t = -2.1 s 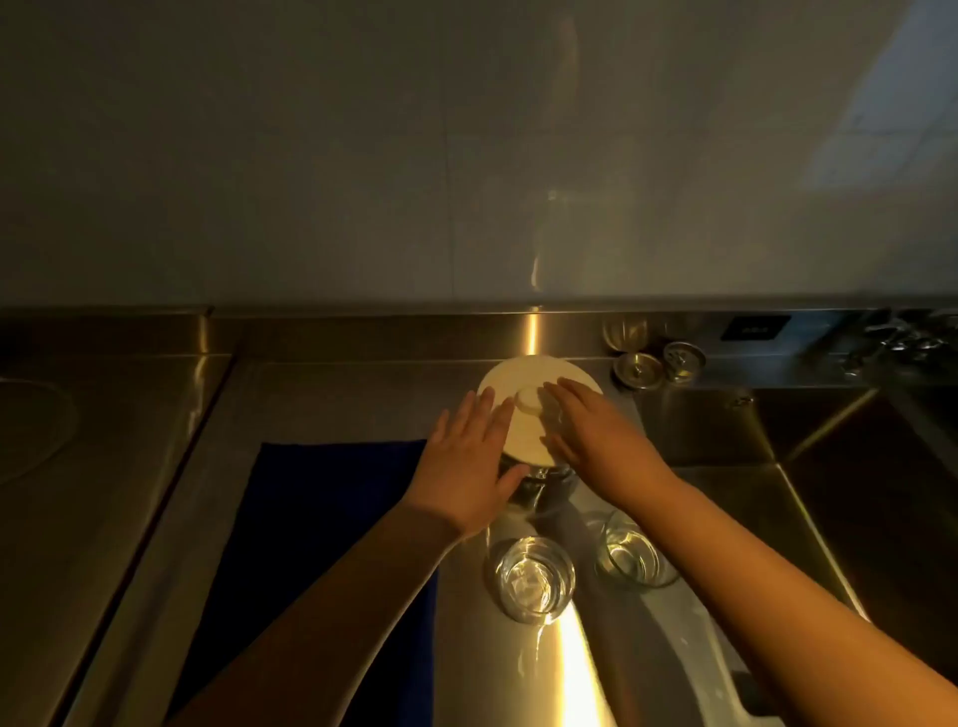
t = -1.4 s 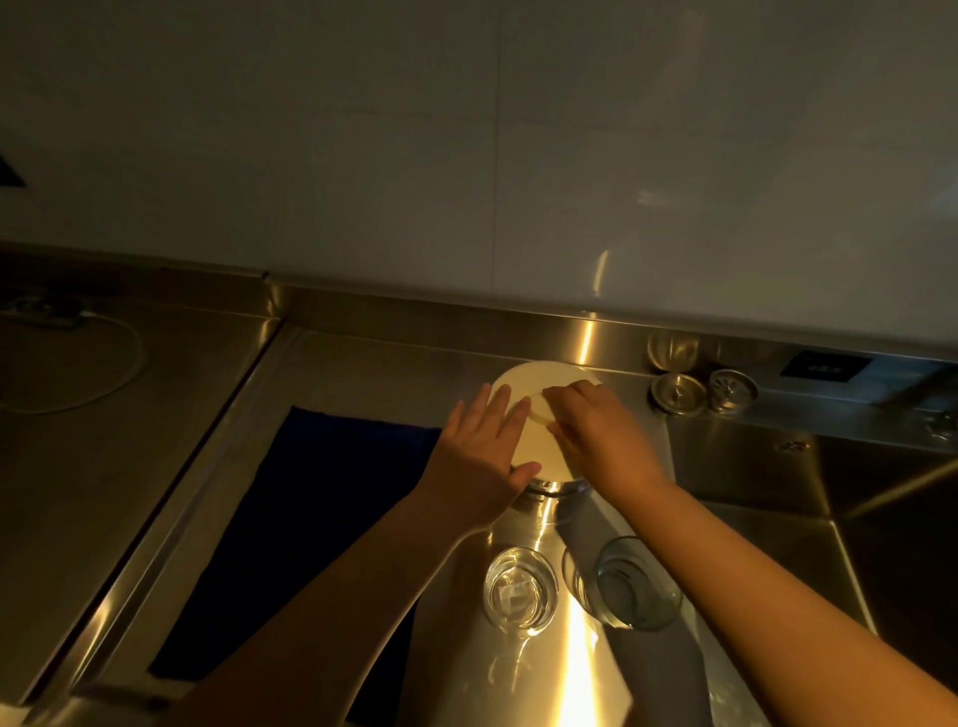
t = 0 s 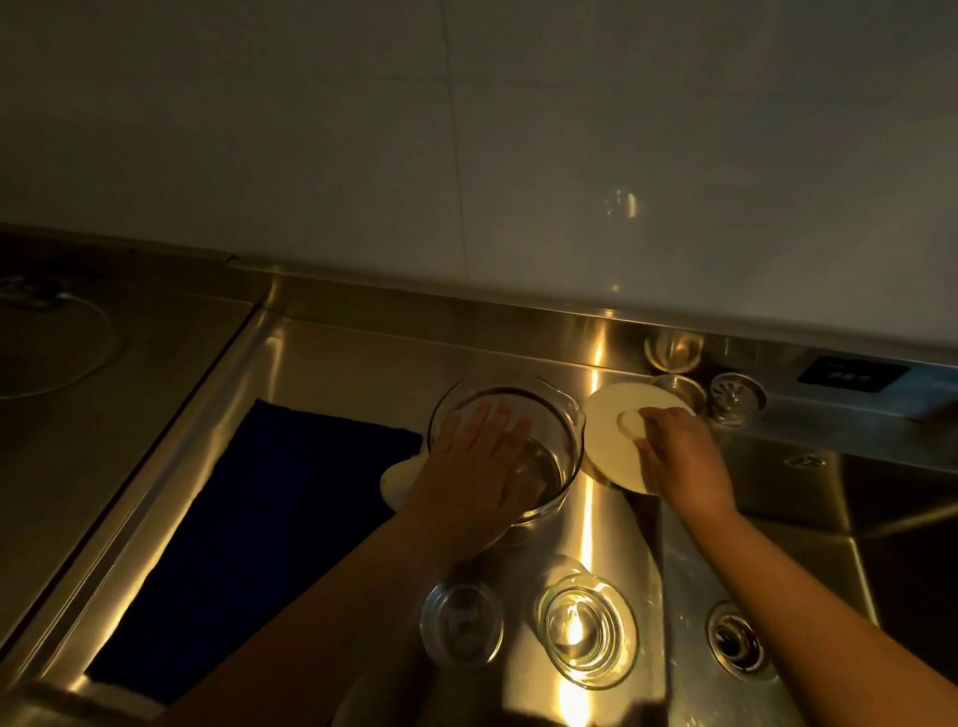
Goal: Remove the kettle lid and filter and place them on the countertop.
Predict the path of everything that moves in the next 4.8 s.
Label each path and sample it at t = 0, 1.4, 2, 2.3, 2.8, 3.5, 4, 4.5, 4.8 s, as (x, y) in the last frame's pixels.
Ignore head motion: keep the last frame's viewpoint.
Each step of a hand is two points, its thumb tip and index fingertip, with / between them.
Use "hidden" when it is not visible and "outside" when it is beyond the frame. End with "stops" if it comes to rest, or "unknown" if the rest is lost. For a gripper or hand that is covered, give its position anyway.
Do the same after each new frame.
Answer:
round white kettle lid: (636, 435) (612, 456) stops
glass kettle with white handle and base: (506, 457) (506, 457) (506, 457) (504, 453) (504, 448) (453, 431) (413, 427) (397, 454) (389, 465)
left hand: (537, 474)/(530, 407) (529, 477)/(523, 451) (547, 508)/(538, 479) (552, 535)/(535, 514) (538, 507)/(542, 488) (487, 467)/(494, 448) (434, 459)/(445, 431) (415, 465)/(421, 447) (393, 463)/(400, 450)
right hand: (639, 442)/(645, 412) (612, 470)/(611, 444) (596, 476)/(610, 413) (530, 529)/(577, 423) (514, 515)/(575, 418) (450, 484)/(507, 378) (388, 471)/(451, 361) (371, 492)/(404, 373) (367, 496)/(388, 374)

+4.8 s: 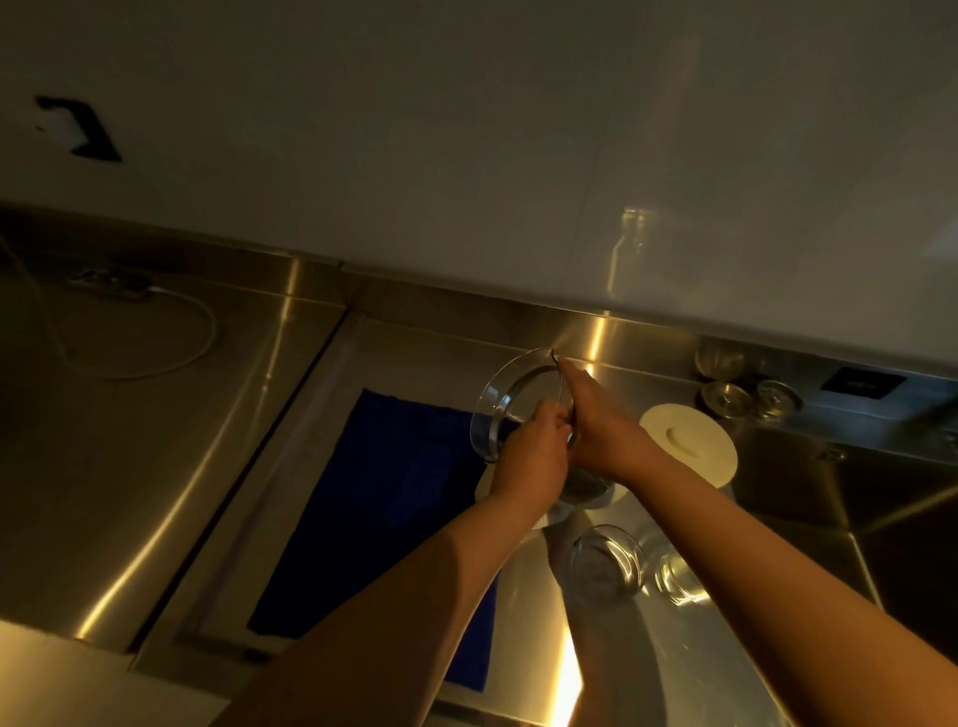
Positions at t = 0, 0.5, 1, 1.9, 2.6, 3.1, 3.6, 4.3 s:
glass kettle with white handle and base: (539, 432) (535, 442) (523, 452) (526, 458) (547, 449) (535, 446) (513, 435) (458, 418)
left hand: (567, 421)/(564, 413) (528, 438)/(516, 417) (499, 456)/(510, 383) (489, 456)/(501, 386) (521, 495)/(557, 394) (523, 492)/(548, 389) (504, 485)/(512, 378) (504, 469)/(520, 356)
right hand: (537, 450)/(555, 352) (510, 456)/(534, 360) (487, 471)/(502, 372) (503, 473)/(509, 386) (555, 505)/(573, 397) (549, 497)/(560, 391) (535, 476)/(527, 372) (473, 455)/(490, 353)

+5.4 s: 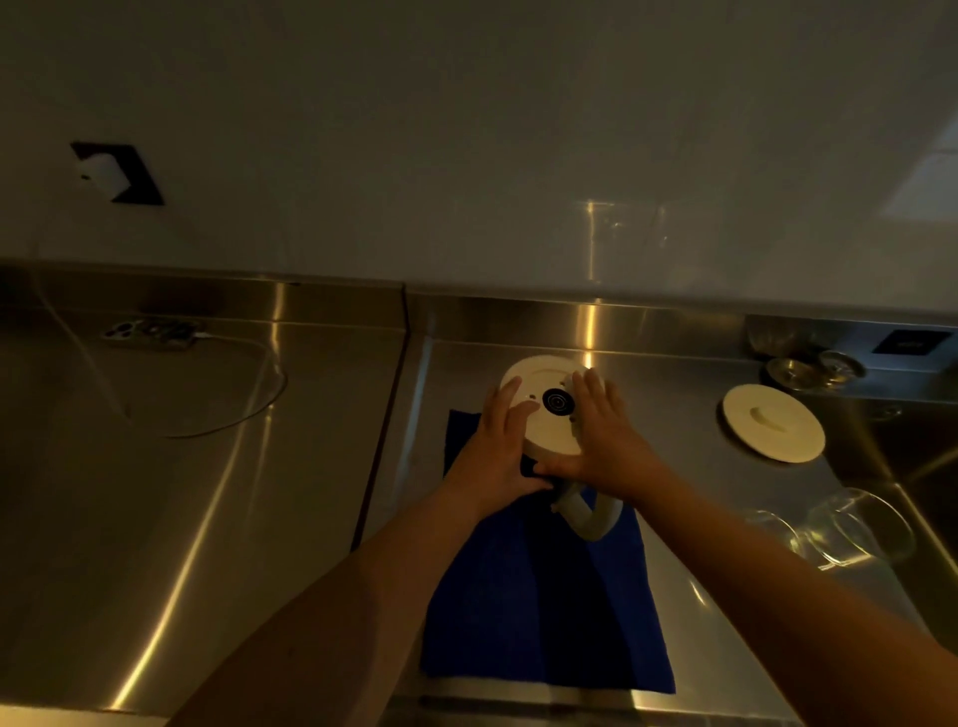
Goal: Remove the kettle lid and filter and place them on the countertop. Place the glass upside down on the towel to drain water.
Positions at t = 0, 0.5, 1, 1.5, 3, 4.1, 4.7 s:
short clear glass filter cup: (769, 540) (769, 540) (769, 540) (769, 540) (774, 561) (706, 567) (610, 584)
left hand: (554, 483)/(532, 399) (539, 480)/(527, 397) (544, 465)/(557, 381) (569, 451)/(584, 385) (795, 574)/(795, 512) (687, 580)/(691, 508) (608, 623)/(611, 536)
right hand: (529, 468)/(577, 369) (520, 460)/(566, 373) (574, 442)/(584, 361) (600, 427)/(593, 356) (860, 586)/(845, 505) (723, 605)/(698, 514) (604, 623)/(592, 542)

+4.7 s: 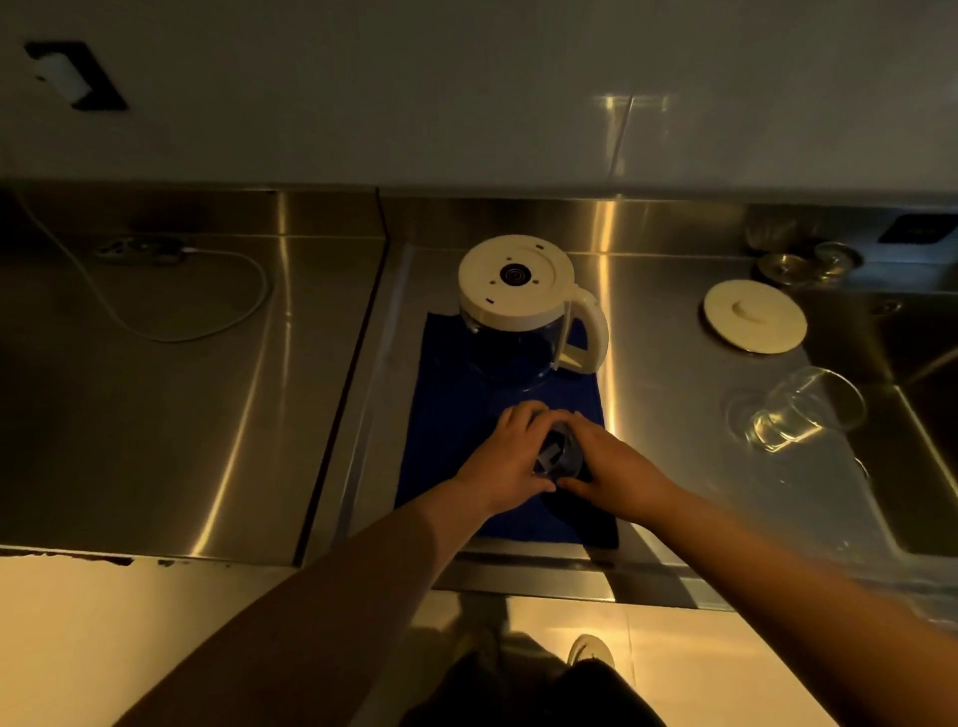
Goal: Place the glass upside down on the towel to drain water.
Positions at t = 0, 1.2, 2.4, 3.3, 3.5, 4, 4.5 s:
short clear glass filter cup: (555, 451) (504, 456) (520, 437) (503, 432) stops
left hand: (556, 487)/(563, 413) (494, 470)/(509, 406) (512, 464)/(504, 394) (553, 442)/(547, 364) (673, 422)/(675, 343) (855, 429)/(848, 353) (837, 440)/(830, 369)
right hand: (549, 485)/(543, 418) (502, 491)/(510, 413) (521, 468)/(512, 390) (545, 448)/(550, 368) (670, 432)/(677, 348) (851, 428)/(866, 346) (853, 358)/(837, 311)

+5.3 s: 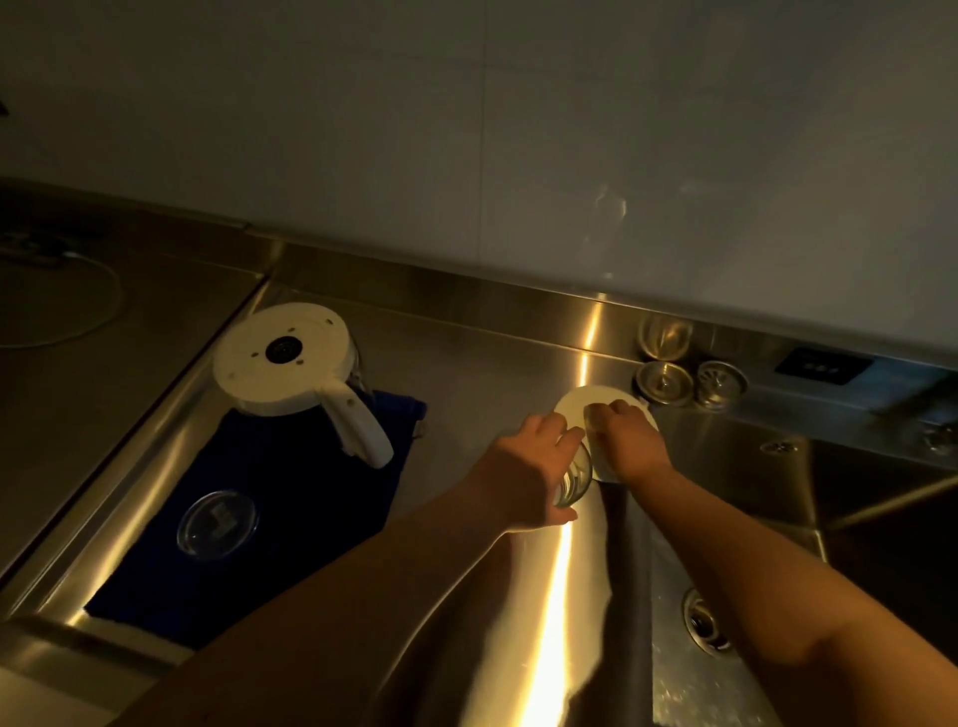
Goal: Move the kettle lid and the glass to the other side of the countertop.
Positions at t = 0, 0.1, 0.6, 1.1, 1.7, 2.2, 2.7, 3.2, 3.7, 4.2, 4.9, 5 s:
round white kettle lid: (602, 426) (603, 428) (594, 371) outside outside outside outside outside outside outside outside outside
tall clear drinking glass: (566, 471) (561, 470) (473, 432) outside outside outside outside outside outside outside outside outside
left hand: (582, 497)/(585, 421) (579, 495)/(580, 418) (487, 473)/(480, 380) outside outside outside outside outside outside outside outside outside
right hand: (596, 438)/(596, 407) (596, 444)/(594, 409) (587, 401)/(589, 347) outside outside outside outside outside outside outside outside outside

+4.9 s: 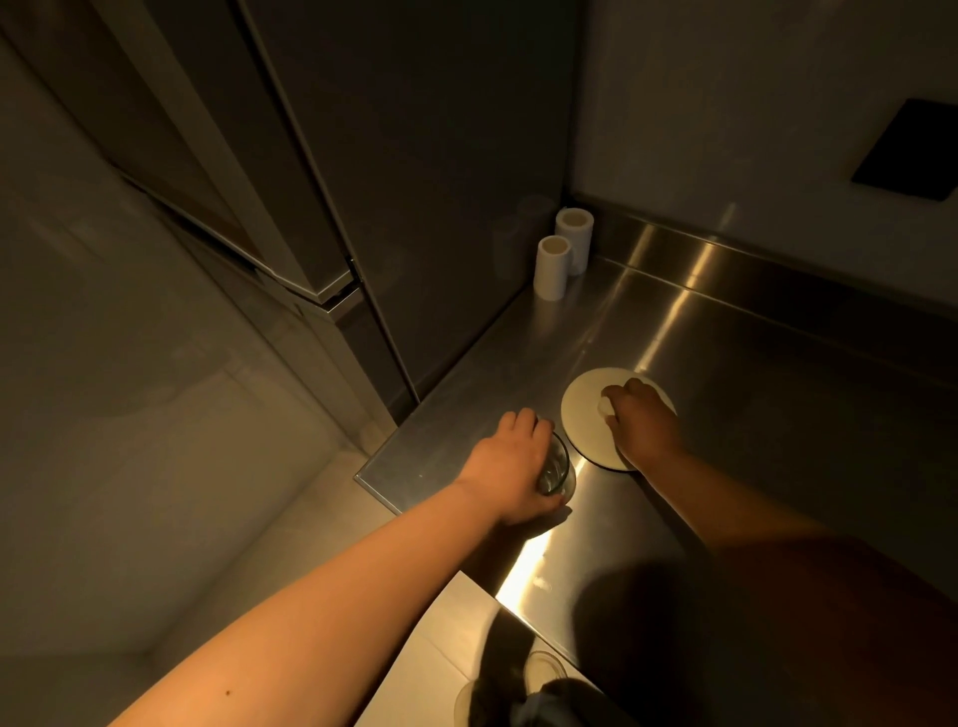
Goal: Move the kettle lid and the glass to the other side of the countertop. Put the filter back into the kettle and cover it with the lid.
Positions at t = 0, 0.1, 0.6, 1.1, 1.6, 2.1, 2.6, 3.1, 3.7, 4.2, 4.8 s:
tall clear drinking glass: (546, 468) (548, 469) (547, 469) (530, 461) (512, 452) (512, 452) hidden hidden hidden hidden hidden
left hand: (566, 492)/(551, 414) (567, 492)/(554, 415) (564, 494)/(554, 418) (618, 522)/(609, 432) outside/(776, 687) outside outside unknown
right hand: (610, 413)/(606, 384) (610, 414)/(606, 386) (609, 429)/(603, 393) (654, 463)/(659, 426) outside/(852, 711) outside outside unknown

